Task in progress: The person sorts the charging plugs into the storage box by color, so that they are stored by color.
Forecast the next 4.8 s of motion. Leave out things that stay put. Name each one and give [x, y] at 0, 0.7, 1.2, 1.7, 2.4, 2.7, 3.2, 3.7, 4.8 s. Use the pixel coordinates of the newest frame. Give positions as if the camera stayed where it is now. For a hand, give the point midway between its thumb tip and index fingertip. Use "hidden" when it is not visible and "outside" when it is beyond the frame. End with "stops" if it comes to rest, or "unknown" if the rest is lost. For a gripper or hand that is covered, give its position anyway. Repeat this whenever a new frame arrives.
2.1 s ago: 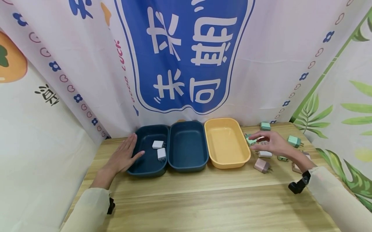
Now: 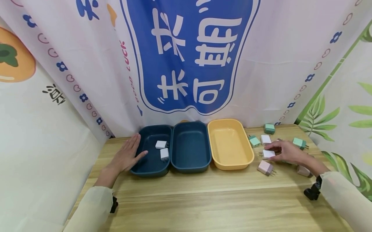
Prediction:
white charging plug: [269, 154] [269, 154] [269, 154] [270, 154] [269, 149] [268, 146] [266, 142] [261, 140] [250, 137]
right hand: [260, 155] [260, 155] [260, 154] [261, 153] [261, 149] [260, 147] [258, 142] [253, 140] [243, 137]

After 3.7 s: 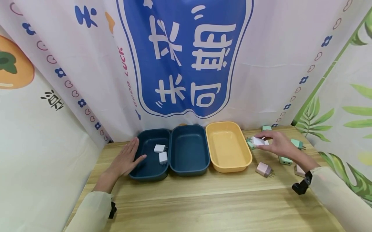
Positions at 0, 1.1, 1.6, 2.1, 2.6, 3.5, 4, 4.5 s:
white charging plug: [259, 142] [247, 139] [241, 139] [234, 140] [229, 140] [216, 143] [207, 146] [198, 148]
right hand: [251, 142] [240, 139] [234, 139] [227, 140] [221, 142] [209, 143] [201, 146] [191, 149]

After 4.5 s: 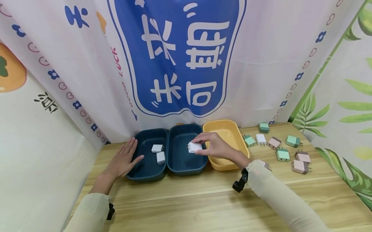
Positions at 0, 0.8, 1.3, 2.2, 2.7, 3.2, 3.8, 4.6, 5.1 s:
white charging plug: [195, 148] [181, 152] [175, 155] [164, 157] [160, 160] [157, 161] [155, 162] [148, 170] [148, 170]
right hand: [188, 148] [174, 153] [167, 155] [157, 157] [153, 159] [150, 161] [148, 162] [152, 161] [161, 158]

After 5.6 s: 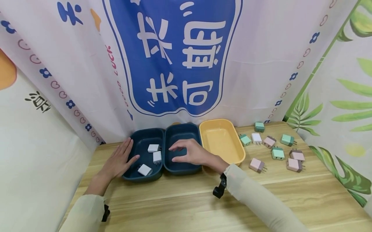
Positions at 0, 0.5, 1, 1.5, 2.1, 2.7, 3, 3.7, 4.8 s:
right hand: [166, 156] [175, 152] [182, 149] [190, 146] [201, 143] [214, 139] [219, 138] [234, 134] [248, 137]

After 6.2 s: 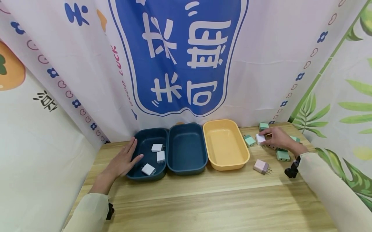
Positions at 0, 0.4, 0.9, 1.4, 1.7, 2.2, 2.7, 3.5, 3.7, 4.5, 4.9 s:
white charging plug: [260, 139] [261, 139] [262, 137] [261, 132] [259, 130] [254, 128] [244, 129] [226, 131] [220, 133] [200, 140] [193, 143]
right hand: [254, 139] [255, 140] [255, 137] [256, 133] [254, 131] [248, 129] [239, 130] [219, 133] [214, 134] [195, 141] [187, 144]

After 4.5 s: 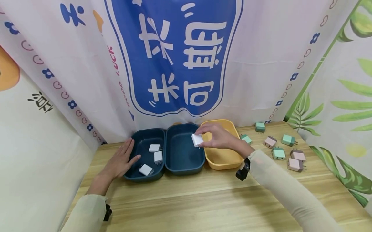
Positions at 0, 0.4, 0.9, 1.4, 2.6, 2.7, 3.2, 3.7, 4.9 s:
white charging plug: [198, 140] [190, 142] [182, 147] [175, 150] [161, 156] [159, 157] [157, 158] [158, 160] [157, 167]
right hand: [192, 141] [184, 144] [176, 148] [169, 151] [155, 158] [154, 158] [151, 158] [152, 159] [170, 156]

